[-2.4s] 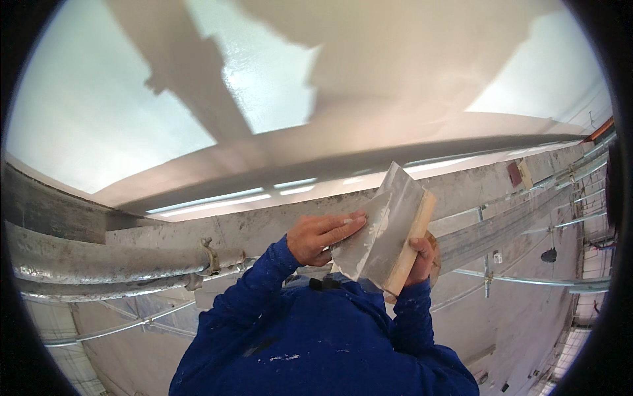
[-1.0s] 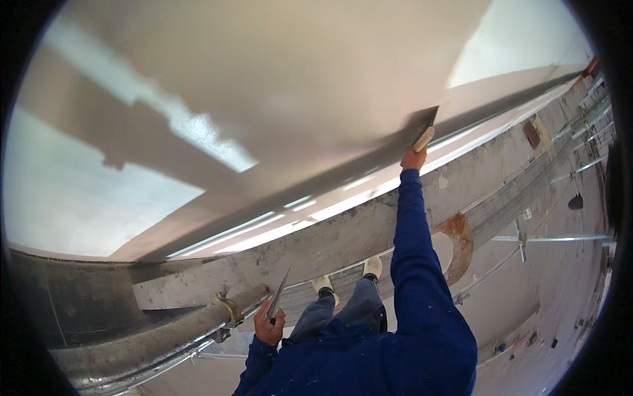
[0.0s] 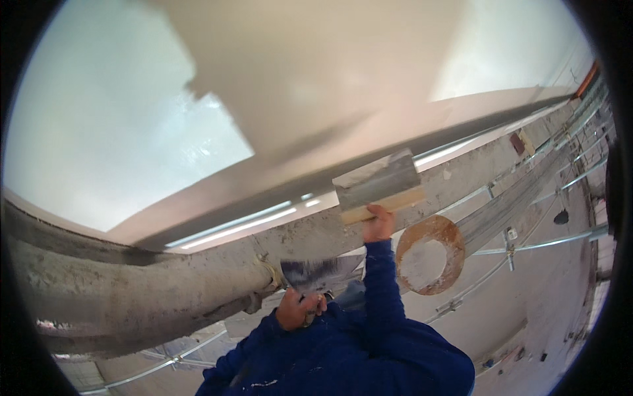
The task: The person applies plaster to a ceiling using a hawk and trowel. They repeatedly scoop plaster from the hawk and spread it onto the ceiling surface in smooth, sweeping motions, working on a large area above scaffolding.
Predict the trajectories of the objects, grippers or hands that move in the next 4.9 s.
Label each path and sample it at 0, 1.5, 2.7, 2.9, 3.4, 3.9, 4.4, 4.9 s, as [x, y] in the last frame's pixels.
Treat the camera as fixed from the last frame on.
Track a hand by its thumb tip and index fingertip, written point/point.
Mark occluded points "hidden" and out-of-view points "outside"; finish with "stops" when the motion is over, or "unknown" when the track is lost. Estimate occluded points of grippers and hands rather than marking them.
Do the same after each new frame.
wide steel plastering blade with wooden grip: [378, 186] [513, 226] [452, 123] [443, 131] [374, 157] [325, 180] [448, 256] [439, 253]
metal putty knife with yellow-black handle: [315, 277] [430, 214] [358, 248] [333, 262] [312, 285] [304, 305] [344, 276] [393, 261]
left hand: [316, 295]/[323, 294] [436, 228]/[440, 224] [359, 260]/[355, 252] [332, 275]/[333, 266] [300, 298]/[314, 285] [291, 319]/[308, 314] [332, 295]/[342, 297] [384, 275]/[393, 266]
right hand: [370, 209]/[375, 199] [520, 237]/[518, 226] [442, 138]/[452, 131] [429, 143]/[441, 136] [357, 173]/[375, 160] [315, 195]/[322, 185] [425, 283]/[443, 255] [437, 264]/[429, 241]

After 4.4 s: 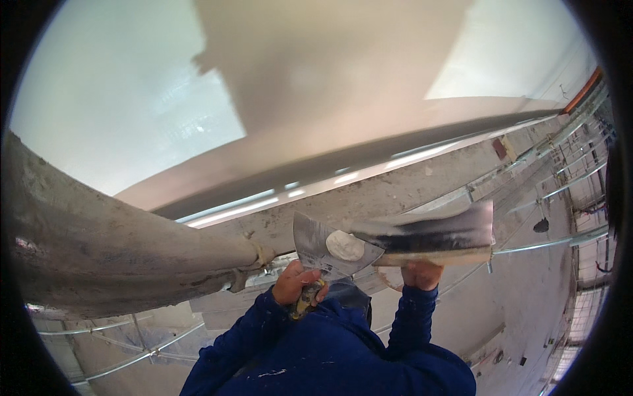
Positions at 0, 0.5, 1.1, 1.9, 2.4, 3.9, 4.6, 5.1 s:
wide steel plastering blade with wooden grip: [430, 238] [422, 235] [438, 122] [308, 154] [329, 188] [372, 208] [203, 330] [168, 284]
metal putty knife with yellow-black handle: [329, 254] [378, 239] [326, 227] [293, 261] [299, 263] [334, 270] [223, 370] [180, 371]
left hand: [319, 271]/[328, 276] [370, 250]/[378, 245] [328, 239]/[325, 228] [283, 270]/[296, 267] [288, 280]/[300, 281] [334, 281]/[322, 259] [237, 372]/[235, 366] [191, 376]/[187, 368]
right hand: [409, 264]/[425, 237] [420, 246]/[412, 223] [428, 137]/[438, 129] [296, 171]/[316, 153] [313, 211]/[319, 203] [404, 212]/[375, 194] [211, 330]/[198, 318] [181, 292]/[166, 281]

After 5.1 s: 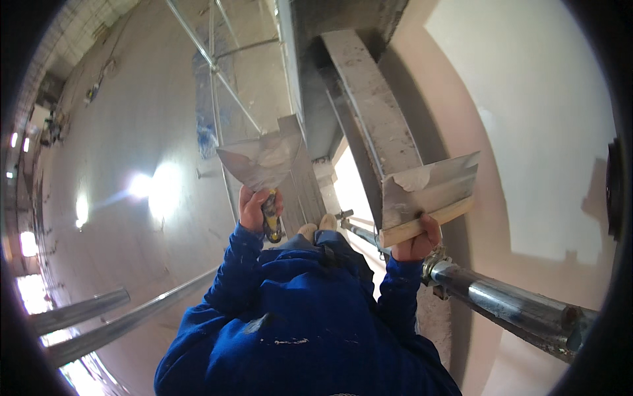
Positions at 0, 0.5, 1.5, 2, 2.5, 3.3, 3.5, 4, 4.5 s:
wide steel plastering blade with wooden grip: [428, 198] [448, 194] [461, 298] [469, 294] [462, 251] [454, 218] [461, 207] [441, 196] [472, 261]
metal putty knife with yellow-black handle: [264, 171] [329, 105] [370, 77] [371, 77] [369, 71] [389, 90] [403, 122] [410, 121] [377, 83]
left hand: [265, 193]/[272, 182] [323, 125]/[330, 115] [364, 85]/[364, 85] [365, 84]/[366, 85] [360, 75]/[363, 76] [376, 94]/[380, 103] [386, 118]/[390, 129] [390, 107]/[398, 126] [362, 76]/[375, 91]
right hand: [426, 221]/[427, 190] [436, 200]/[440, 193] [458, 283]/[456, 288] [462, 279]/[463, 283] [452, 232]/[455, 241] [436, 204]/[441, 212] [438, 206]/[449, 207] [426, 167]/[431, 160] [463, 243]/[463, 251]

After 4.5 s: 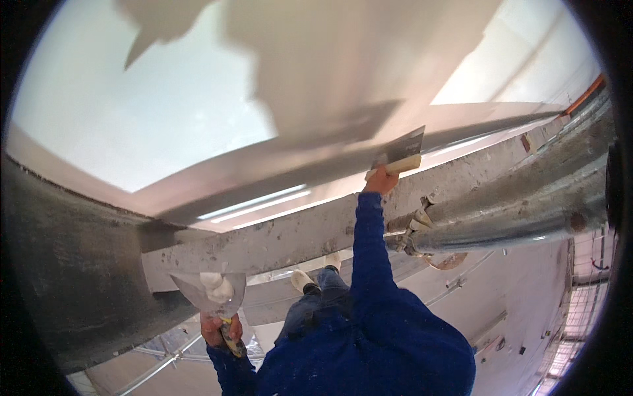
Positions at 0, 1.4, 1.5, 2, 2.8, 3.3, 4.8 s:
wide steel plastering blade with wooden grip: [399, 154] [329, 163] [323, 163] [338, 215] [325, 232] [316, 239] [425, 141]
metal putty knife with yellow-black handle: [215, 296] [192, 269] [191, 268] [242, 260] [242, 259] [256, 261] [203, 277]
left hand: [214, 321]/[222, 293] [187, 289]/[199, 270] [186, 288]/[198, 270] [229, 283]/[243, 273] [240, 279]/[245, 271] [264, 276]/[260, 251] [222, 296]/[220, 294]
right hand: [378, 165]/[385, 162] [313, 179]/[331, 169] [306, 180]/[325, 170] [329, 246]/[335, 228] [342, 256]/[340, 225] [334, 267]/[327, 233] [410, 151]/[415, 151]

